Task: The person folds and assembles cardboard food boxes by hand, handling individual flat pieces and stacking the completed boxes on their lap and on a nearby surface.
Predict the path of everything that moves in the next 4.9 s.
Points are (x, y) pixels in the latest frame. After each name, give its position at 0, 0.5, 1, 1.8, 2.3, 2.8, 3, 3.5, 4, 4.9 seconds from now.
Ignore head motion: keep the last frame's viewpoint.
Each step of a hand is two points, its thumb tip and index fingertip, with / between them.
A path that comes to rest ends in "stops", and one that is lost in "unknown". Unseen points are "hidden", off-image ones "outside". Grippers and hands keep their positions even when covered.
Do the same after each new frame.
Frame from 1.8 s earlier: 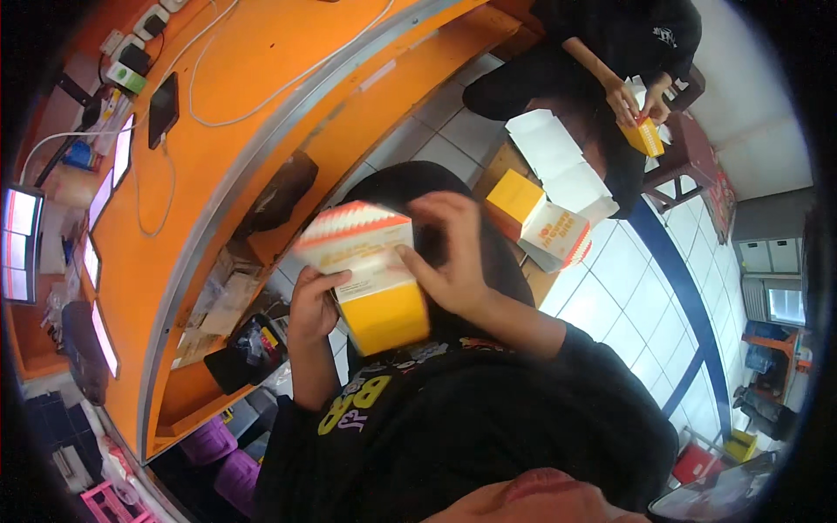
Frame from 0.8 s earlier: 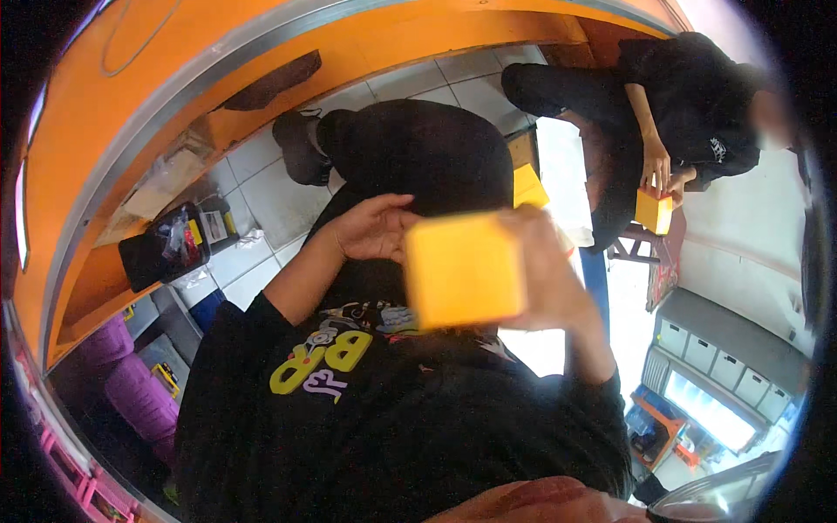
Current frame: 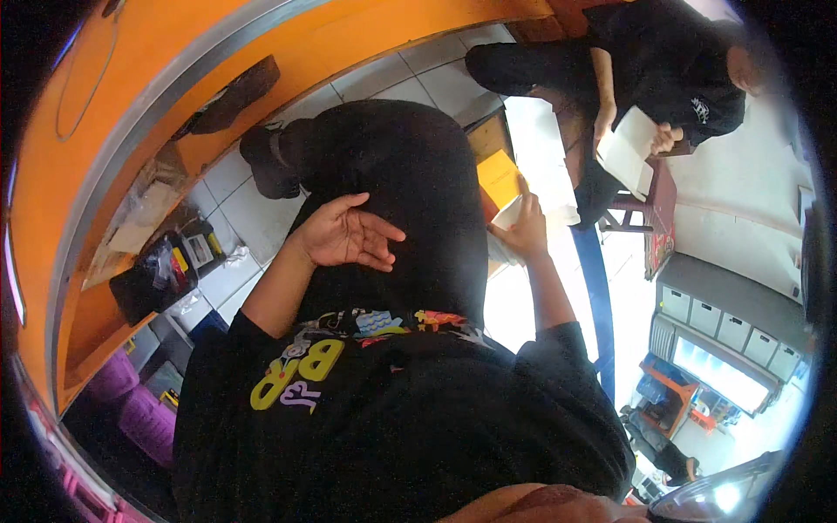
yellow and white cardboard food box: (540, 157) (540, 157) (540, 157) (543, 159) (547, 109) (290, 147) (274, 125) (332, 106) (289, 118) (251, 165)
left hand: (360, 191)/(398, 235) (357, 191)/(393, 234) (357, 195)/(393, 238) (371, 190)/(406, 235) (412, 233)/(411, 223) (211, 208)/(200, 220) (185, 179)/(165, 194) (263, 166)/(271, 153) (272, 172)/(276, 160) (247, 210)/(235, 186)
right hand: (485, 226)/(524, 177) (475, 227)/(518, 186) (532, 151)/(537, 149) (547, 144)/(552, 145) (560, 166)/(557, 153) (286, 219)/(269, 203) (256, 203)/(229, 185) (304, 180)/(288, 164) (301, 177)/(296, 159) (318, 124)/(312, 96)

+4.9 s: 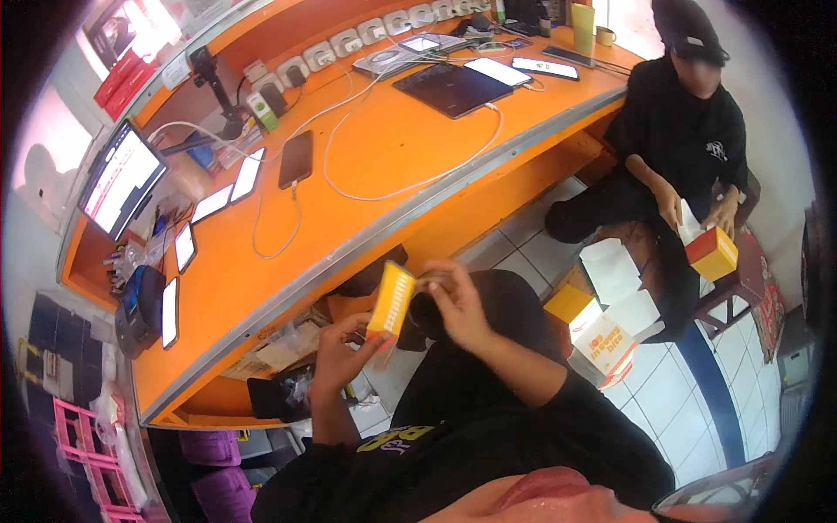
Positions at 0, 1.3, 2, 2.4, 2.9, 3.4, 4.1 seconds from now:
left hand: (386, 338)/(379, 323) (399, 310)/(397, 303) (409, 312)/(409, 304) (401, 304)/(400, 305) (429, 320)/(423, 296) (422, 319)/(417, 313) (421, 324)/(419, 309)
right hand: (429, 289)/(423, 272) (418, 311)/(422, 309) (422, 310)/(423, 301) (409, 346)/(412, 301) (433, 301)/(439, 285) (443, 300)/(443, 284) (421, 315)/(427, 312)

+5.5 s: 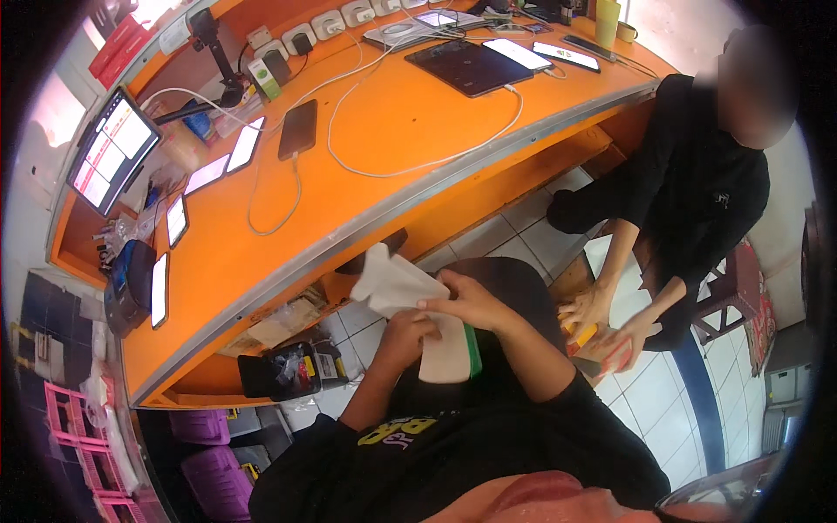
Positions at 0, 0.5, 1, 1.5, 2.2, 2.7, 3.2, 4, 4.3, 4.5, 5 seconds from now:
yellow and white cardboard food box: (418, 311) (379, 325) (360, 310) (368, 326) (375, 324) (372, 311) (408, 300) (402, 311) (409, 322) (415, 326) (396, 314)
left hand: (429, 338)/(436, 336) (412, 353)/(421, 331) (388, 294)/(382, 285) (433, 303)/(421, 297) (412, 304)/(406, 297) (402, 295)/(401, 288) (432, 328)/(429, 312) (403, 293)/(391, 293) (413, 299)/(408, 296) (420, 302)/(415, 294) (409, 296)/(402, 290)
right hand: (429, 298)/(433, 287) (421, 324)/(417, 306) (418, 309)/(416, 284) (421, 294)/(423, 290) (424, 290)/(427, 285) (412, 318)/(410, 288) (432, 295)/(427, 276) (420, 306)/(421, 300) (426, 296)/(431, 292) (432, 289)/(438, 286) (413, 314)/(416, 286)

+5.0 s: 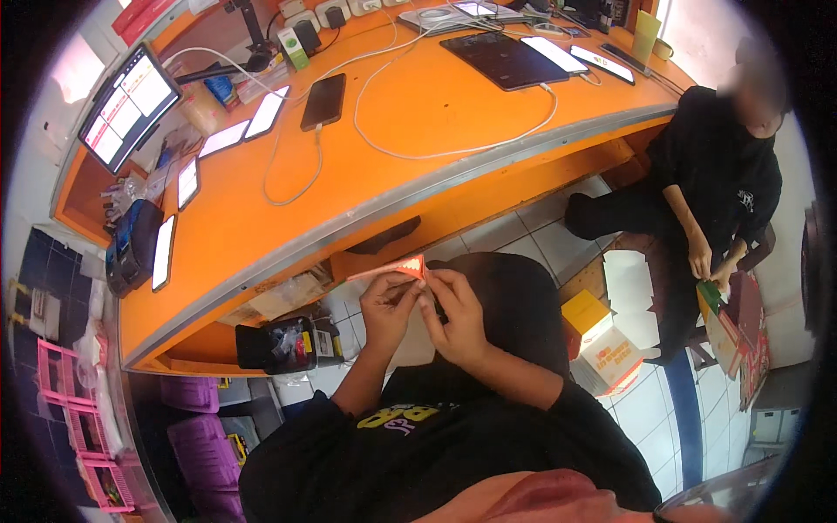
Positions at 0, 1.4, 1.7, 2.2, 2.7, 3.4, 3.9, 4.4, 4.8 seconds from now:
yellow and white cardboard food box: (405, 301) (425, 245) (431, 250) (434, 250) (435, 250) (420, 262) (416, 307) (423, 319) (424, 322)
left hand: (420, 284)/(414, 277) (412, 281)/(389, 264) (412, 282)/(398, 276) (417, 294)/(422, 286) (421, 302)/(427, 290) (423, 297)/(409, 270) (408, 281)/(390, 269) (389, 276)/(391, 276) (388, 277)/(392, 279)
right hand: (423, 302)/(429, 274) (441, 292)/(435, 280) (438, 303)/(430, 290) (433, 306)/(430, 299) (433, 303)/(432, 295) (436, 299)/(434, 276) (435, 289)/(441, 279) (436, 289)/(434, 283) (436, 285)/(433, 280)

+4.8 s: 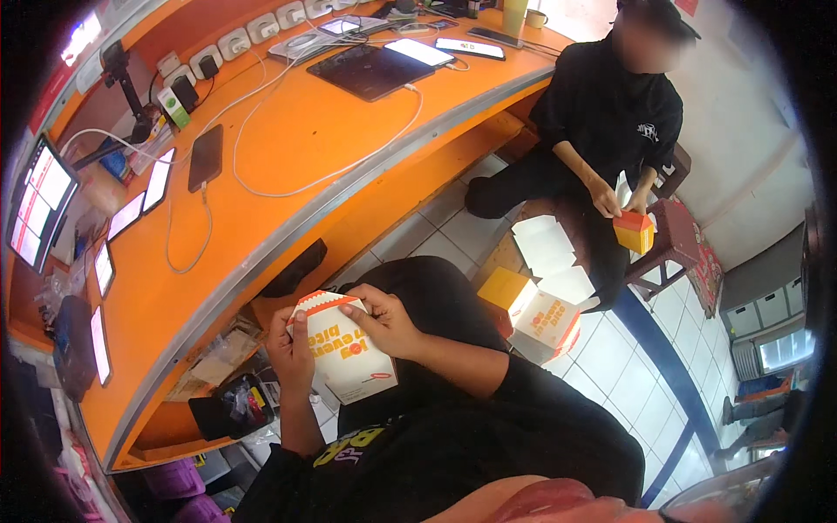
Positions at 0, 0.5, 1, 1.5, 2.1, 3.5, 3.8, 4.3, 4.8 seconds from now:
yellow and white cardboard food box: (345, 346) (347, 307) (347, 337) (404, 343) (500, 257) (530, 316) (525, 317) (531, 314) (531, 314)
flat white cardboard box blank: (551, 259) (551, 259) (551, 259) (551, 259) (551, 259) (551, 259) (551, 259) (546, 247) (559, 241)
left hand: (299, 314)/(304, 315) (340, 346)/(328, 308) (320, 330)/(326, 320) (348, 360)/(355, 351) (372, 345)/(374, 337) (410, 351)/(406, 351) (406, 353)/(403, 354) (411, 351)/(407, 352) (417, 347)/(413, 349)
right hand: (345, 308)/(341, 304) (363, 273)/(359, 266) (357, 308)/(362, 301) (366, 406)/(315, 401) (494, 298)/(511, 236) (512, 341)/(529, 300) (523, 313)/(531, 281) (518, 259)/(535, 246) (559, 233)/(564, 228)

